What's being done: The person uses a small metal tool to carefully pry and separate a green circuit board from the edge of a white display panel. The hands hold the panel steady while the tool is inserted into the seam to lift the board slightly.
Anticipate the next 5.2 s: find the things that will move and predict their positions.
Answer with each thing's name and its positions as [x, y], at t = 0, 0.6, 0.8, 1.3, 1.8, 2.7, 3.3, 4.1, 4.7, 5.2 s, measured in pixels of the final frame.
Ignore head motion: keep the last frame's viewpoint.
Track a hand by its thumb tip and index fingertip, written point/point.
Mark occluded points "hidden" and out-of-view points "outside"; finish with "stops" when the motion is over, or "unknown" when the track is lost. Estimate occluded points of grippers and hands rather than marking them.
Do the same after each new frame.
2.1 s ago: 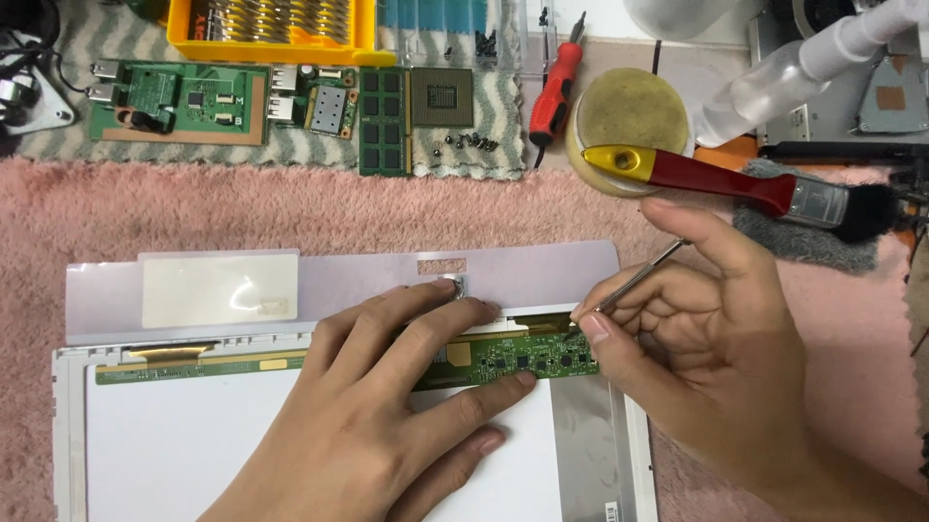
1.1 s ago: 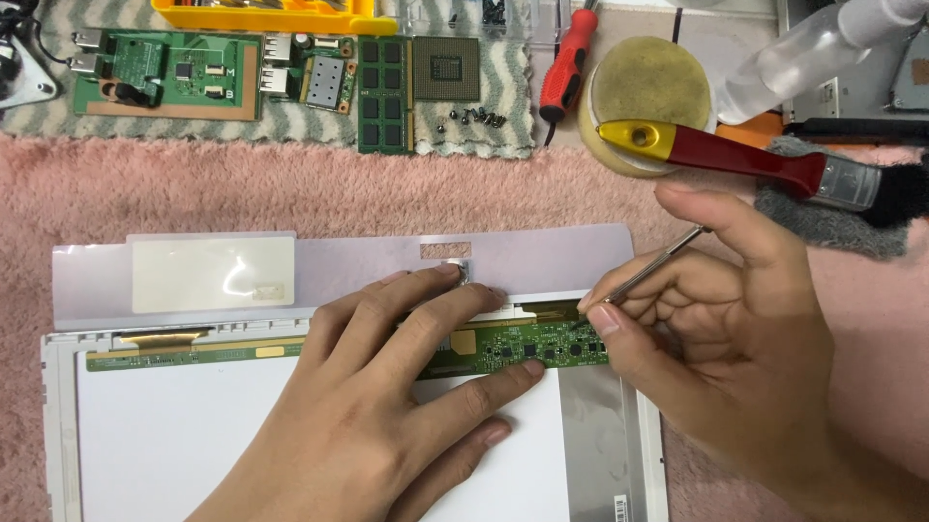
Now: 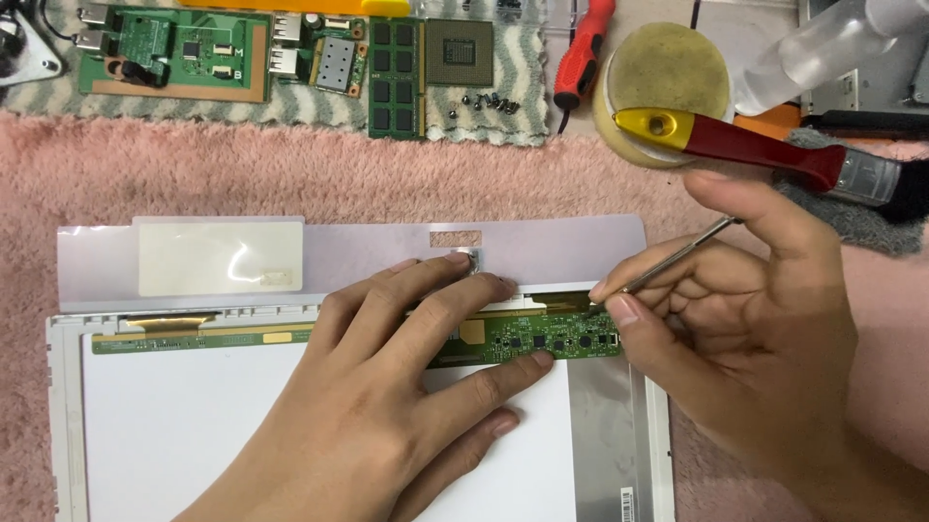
thin silver precision screwdriver: [665, 262] [664, 263] [667, 262] [670, 265] [670, 272] [672, 255] [663, 246] [655, 255] [652, 255] [648, 275]
right hand: [619, 309]/[694, 183] [618, 311]/[693, 184] [621, 306]/[692, 186] [619, 312]/[699, 196] [618, 322]/[693, 206] [625, 300]/[693, 179] [621, 309]/[701, 132] [618, 318]/[679, 146] [614, 319]/[673, 149] [606, 335]/[657, 177]

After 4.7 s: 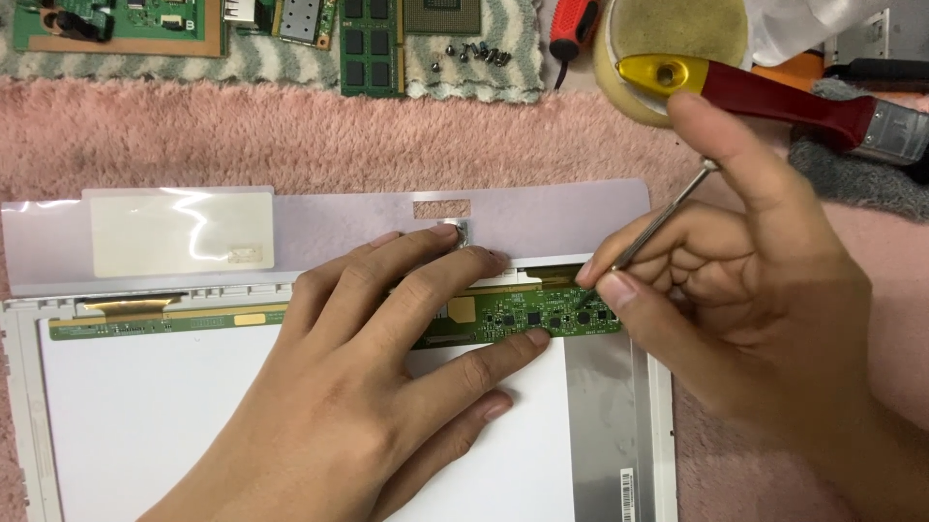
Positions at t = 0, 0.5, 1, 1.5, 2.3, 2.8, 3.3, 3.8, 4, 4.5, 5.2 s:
thin silver precision screwdriver: [656, 223] [651, 245] [649, 241] [631, 249] [630, 246] [627, 251] [639, 272] [645, 327] [654, 309] [644, 312] [636, 314]
lilac plastic cover flap: [328, 229] [328, 231] [328, 231] [327, 230] [326, 230] [326, 233] [320, 229] stops
left hand: [510, 396]/[545, 332] [508, 397]/[543, 334] [508, 395]/[543, 336] [508, 397]/[542, 334] [509, 397]/[543, 336] [509, 398]/[540, 341] [508, 397]/[534, 338] stops
right hand: [614, 294]/[682, 101] [605, 311]/[663, 135] [603, 310]/[668, 123] [599, 311]/[673, 182] [595, 305]/[673, 169] [591, 307]/[652, 178] [599, 312]/[689, 199] [611, 343]/[591, 309] [611, 330]/[595, 292] [616, 341]/[583, 294] [599, 345]/[674, 263]

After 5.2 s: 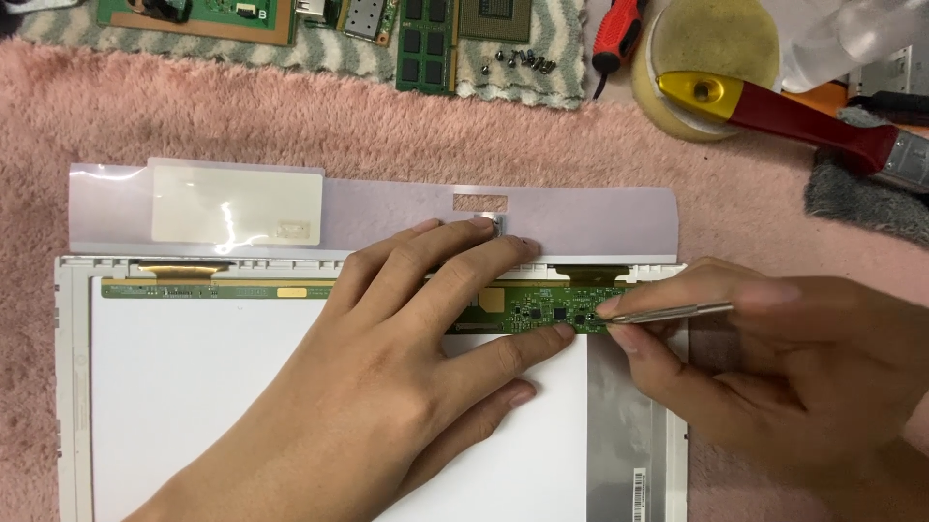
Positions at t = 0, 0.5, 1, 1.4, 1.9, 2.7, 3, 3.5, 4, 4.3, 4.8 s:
thin silver precision screwdriver: [671, 313] [684, 298] [671, 303] [678, 301] [647, 309] [650, 263] [660, 248] [702, 235] [702, 238] [716, 245] [720, 243]
left hand: [537, 390]/[564, 331] [536, 389]/[568, 331] [538, 387]/[570, 331] [543, 389]/[574, 331] [544, 389]/[581, 330] [558, 402]/[584, 353] [565, 469]/[571, 412] outside outside outside outside
right hand: [628, 344]/[716, 264] [631, 316]/[619, 296] [637, 325]/[741, 258] [640, 330]/[764, 261] [623, 345]/[687, 273] [626, 324]/[685, 195] [623, 318]/[675, 182] [651, 308]/[724, 155] [657, 310]/[744, 139] [668, 316]/[765, 147] [661, 323]/[764, 161]

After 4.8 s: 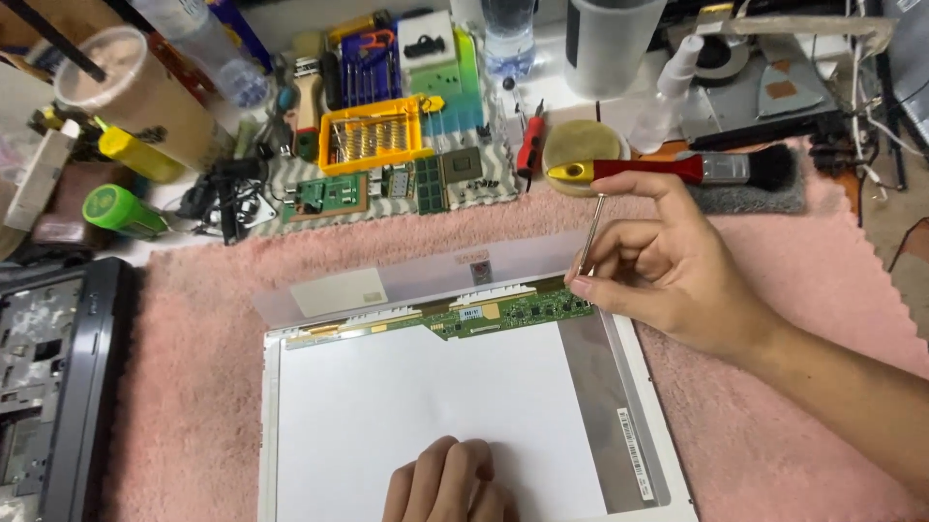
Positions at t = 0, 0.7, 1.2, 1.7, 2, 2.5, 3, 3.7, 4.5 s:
thin silver precision screwdriver: [589, 239] [604, 252] [628, 268] [633, 270] [638, 282] [614, 315] [614, 313] [622, 318] [620, 308]
lilac plastic cover flap: [418, 277] [418, 277] [418, 277] [406, 264] stops
left hand: [481, 509]/outside [508, 518]/[481, 516] [519, 400]/[498, 390] [513, 312]/[503, 292] [509, 305]/[501, 287] [511, 302]/[499, 289] [511, 304]/[500, 290] [513, 307]/[501, 291] [515, 310]/[502, 291]
right hand: [578, 291]/[593, 195] [580, 297]/[581, 267] [585, 307]/[594, 289] [590, 296]/[630, 227] [589, 295]/[633, 348] [596, 336]/[634, 338] [593, 345]/[618, 320] [597, 341]/[657, 354] [584, 323]/[646, 333]

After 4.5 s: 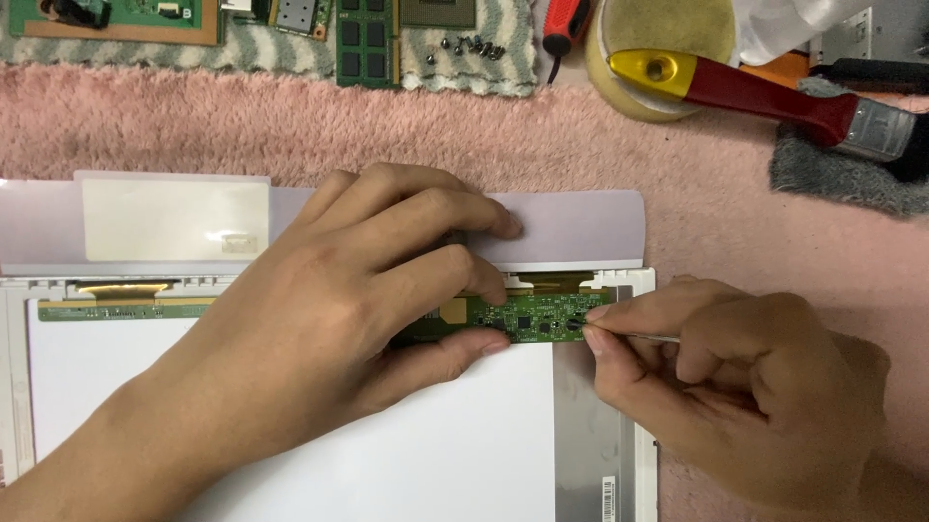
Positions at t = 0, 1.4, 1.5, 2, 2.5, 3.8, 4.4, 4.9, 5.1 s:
thin silver precision screwdriver: [660, 339] [642, 333] [639, 335] [630, 340] [653, 335] [648, 349] [651, 321] stops
lilac plastic cover flap: [292, 215] [276, 214] [276, 215] [269, 217] [272, 218] [280, 217] [282, 210] stops
left hand: [509, 343]/[487, 295] [488, 350]/[468, 305] [492, 348]/[472, 305] [489, 352]/[466, 306] [488, 351]/[470, 306] [494, 351]/[476, 307] [498, 347]/[482, 302] [499, 339]/[481, 296] [499, 338]/[481, 296]
right hand: [591, 340]/[701, 401] [596, 333]/[624, 300] [597, 344]/[639, 285] [580, 327]/[578, 317] [595, 326]/[592, 297] [585, 338]/[672, 406] [593, 327]/[666, 345] [592, 311]/[609, 329] [595, 309]/[595, 313]

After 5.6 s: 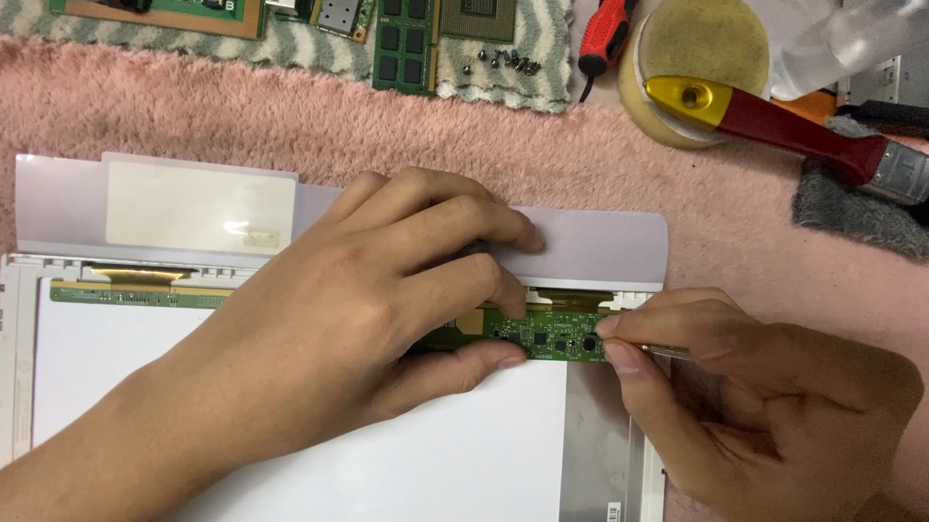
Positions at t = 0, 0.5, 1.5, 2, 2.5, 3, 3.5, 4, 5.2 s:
right hand: [610, 343]/[626, 349] [612, 347]/[677, 386] [606, 340]/[615, 356] [608, 333]/[621, 345] [615, 323]/[619, 328] [601, 328]/[618, 312] [613, 326]/[635, 333] [605, 327]/[615, 322] [607, 328]/[628, 329]

